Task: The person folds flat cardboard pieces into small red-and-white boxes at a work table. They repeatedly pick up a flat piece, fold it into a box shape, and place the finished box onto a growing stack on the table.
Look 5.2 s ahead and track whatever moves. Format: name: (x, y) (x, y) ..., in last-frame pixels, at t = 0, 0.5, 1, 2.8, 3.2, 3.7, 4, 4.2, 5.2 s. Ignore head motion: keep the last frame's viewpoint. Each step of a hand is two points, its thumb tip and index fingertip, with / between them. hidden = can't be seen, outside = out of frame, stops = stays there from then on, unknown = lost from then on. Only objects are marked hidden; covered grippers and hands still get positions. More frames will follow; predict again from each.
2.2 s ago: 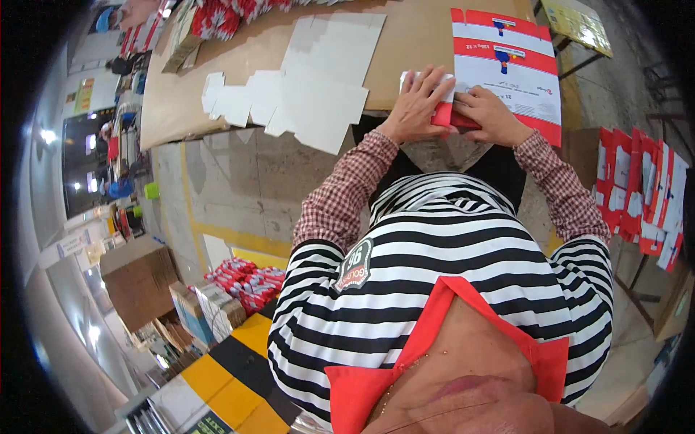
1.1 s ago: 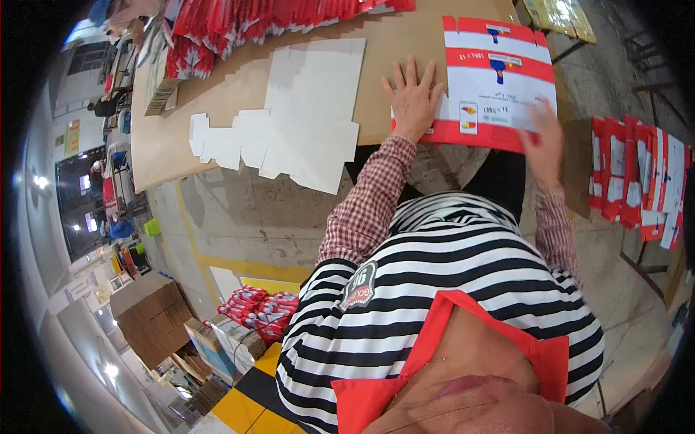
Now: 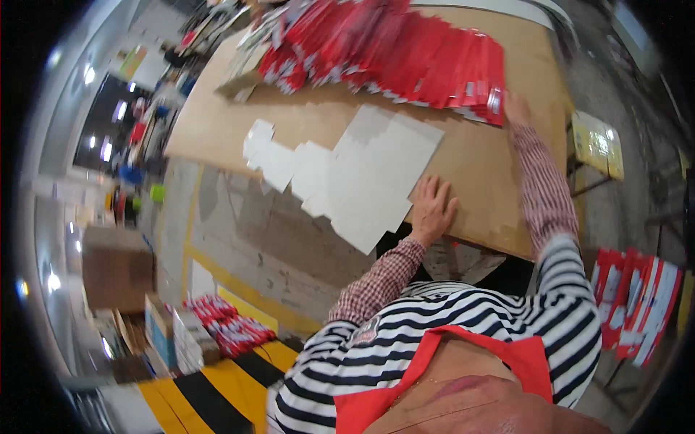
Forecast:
red-and-white cardboard box blank: (367, 176) (366, 166) (357, 117) (538, 207) (536, 196) (530, 195) (529, 196) (531, 201) (540, 212)
left hand: (454, 201)/(447, 184) (454, 257)/(458, 233) (423, 227)/(403, 201) (493, 264)/(510, 221) (488, 268)/(507, 237) (473, 206)/(468, 191) (448, 211)/(446, 198) (430, 240)/(443, 224) (489, 251)/(492, 196)
right hand: (498, 93)/(500, 90) (386, 225)/(381, 217) (461, 148)/(443, 136) (573, 261)/(590, 249) (530, 241)/(536, 211) (522, 235)/(532, 211) (504, 226)/(505, 207) (477, 242)/(474, 218) (509, 248)/(513, 212)

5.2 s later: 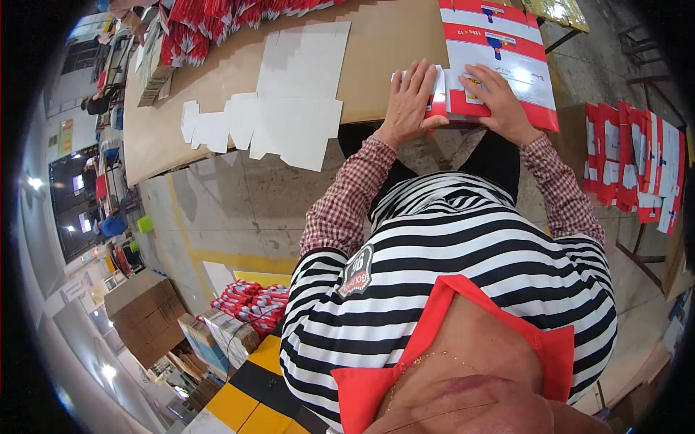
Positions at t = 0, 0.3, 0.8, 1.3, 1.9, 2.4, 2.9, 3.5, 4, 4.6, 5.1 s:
red-and-white cardboard box blank: (493, 67) (492, 70) (492, 68) (477, 35) outside hidden hidden hidden hidden hidden hidden
red-and-white cardboard box blank: (291, 100) (291, 100) (291, 100) (291, 100) (285, 72) (278, 83) (300, 41) (475, 66) (497, 59) (500, 59) (482, 38)
left hand: (452, 125)/(431, 68) (454, 121)/(434, 72) (446, 76)/(437, 48) (433, 86)/(411, 59) (324, 131)/(314, 117) (314, 117)/(310, 109) (399, 143)/(372, 110) (454, 117)/(459, 98) (466, 108)/(477, 81) (481, 130)/(486, 85) (476, 154)/(494, 107)
right hand: (476, 117)/(461, 76) (464, 126)/(459, 84) (512, 104)/(515, 81) (509, 97)/(512, 69) outside (337, 105)/(308, 87) (400, 53)/(395, 42) (543, 123)/(538, 110) (506, 93)/(507, 69) (513, 104)/(515, 80) (493, 93)/(494, 53)

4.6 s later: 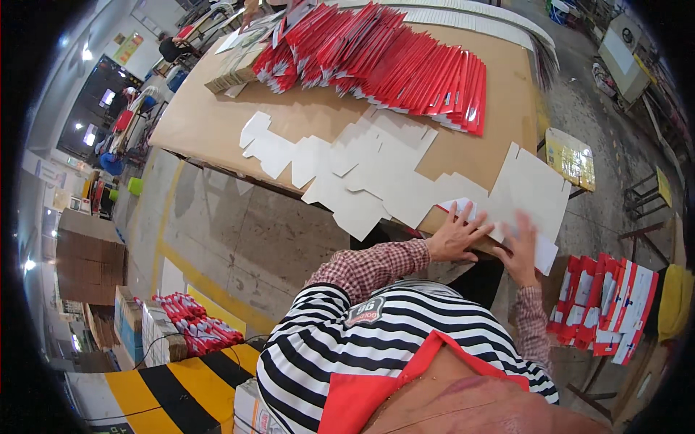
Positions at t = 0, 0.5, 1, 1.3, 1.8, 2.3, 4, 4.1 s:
red-and-white cardboard box blank: (510, 206) (503, 186) (491, 196) (497, 200) (505, 205) (502, 205) (513, 220) (515, 221)
left hand: (474, 260)/(491, 225) (462, 278)/(491, 244) (433, 210)/(426, 200) (417, 212)/(408, 200) (424, 204)/(414, 201) (410, 239)/(430, 217) (462, 258)/(467, 210) (461, 259)/(468, 206)
right hand: (507, 244)/(515, 225) (495, 232)/(508, 200) (478, 236)/(489, 208) (458, 223)/(463, 215) (458, 226)/(462, 203) (453, 239)/(453, 210) (475, 262)/(472, 231) (479, 260)/(478, 226)

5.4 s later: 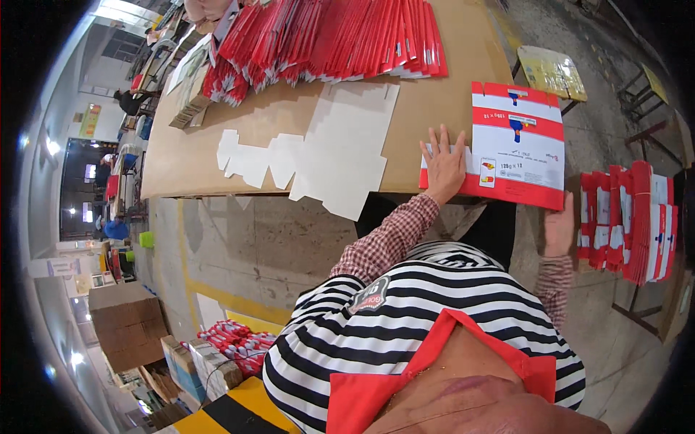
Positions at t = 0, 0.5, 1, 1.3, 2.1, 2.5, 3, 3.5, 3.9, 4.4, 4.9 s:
red-and-white cardboard box blank: (513, 145) (493, 150) (443, 34) hidden hidden hidden hidden hidden hidden hidden hidden
red-and-white cardboard box blank: (335, 150) (335, 150) (337, 144) (352, 147) (451, 148) (448, 143) (452, 147) (458, 144) (458, 143) (472, 146) (453, 132)
left hand: (462, 156)/(462, 132) (383, 195)/(359, 165) (337, 203)/(339, 188) (369, 191)/(373, 183) (447, 175)/(443, 166) (423, 197)/(427, 172) (417, 183)/(412, 181) (426, 180)/(413, 158) (468, 214)/(466, 169) (469, 225)/(476, 174) (410, 201)/(411, 191)
right hand: (567, 194)/(560, 181) (553, 152)/(546, 130) (453, 38)/(455, 39) (442, 173)/(417, 141) (520, 176)/(523, 159) (473, 182)/(472, 157) (486, 183)/(480, 166) (487, 180)/(481, 163) (489, 182)/(483, 165) (562, 192)/(561, 181) (479, 173)/(464, 142)

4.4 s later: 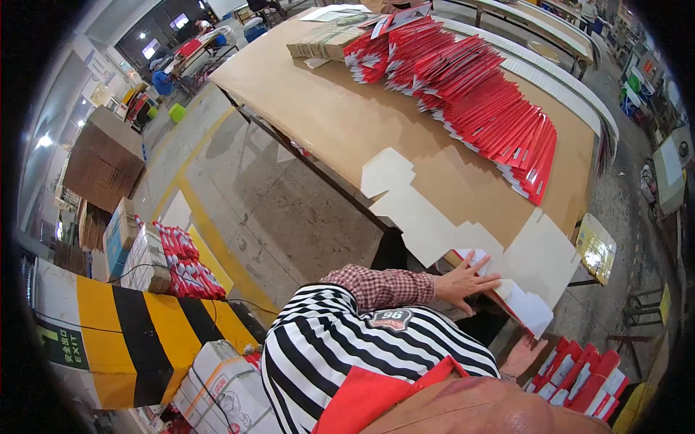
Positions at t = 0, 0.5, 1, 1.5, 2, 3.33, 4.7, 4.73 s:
red-and-white cardboard box blank: (513, 260) (510, 242) (499, 241) (500, 242) (500, 245) (507, 249) (506, 278) (509, 278)
left hand: (466, 317)/(500, 283) (438, 268)/(443, 260) (429, 235)/(422, 224) (399, 268)/(425, 250) (401, 255)/(408, 240) (457, 269)/(467, 231) (447, 218)/(446, 192) (447, 218)/(446, 192)
right hand: (548, 336)/(551, 328) (503, 284)/(512, 255) (491, 276)/(498, 268) (448, 272)/(450, 249) (447, 275)/(447, 253) (463, 278)/(480, 251) (546, 310)/(555, 289) (554, 302)/(562, 281)

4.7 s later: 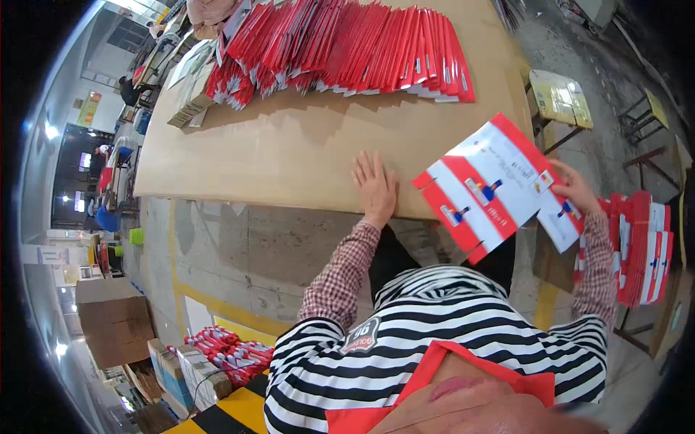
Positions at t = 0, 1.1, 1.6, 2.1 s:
red-and-white cardboard box blank: (495, 189) (413, 53) (404, 51) hidden
left hand: (395, 173)/(378, 151) (412, 191)/(395, 167) (412, 183)/(395, 161) (396, 179)/(395, 176)
right hand: (554, 185)/(551, 157) (384, 45)/(406, 33) (386, 47)/(404, 37) (280, 165)/(265, 150)

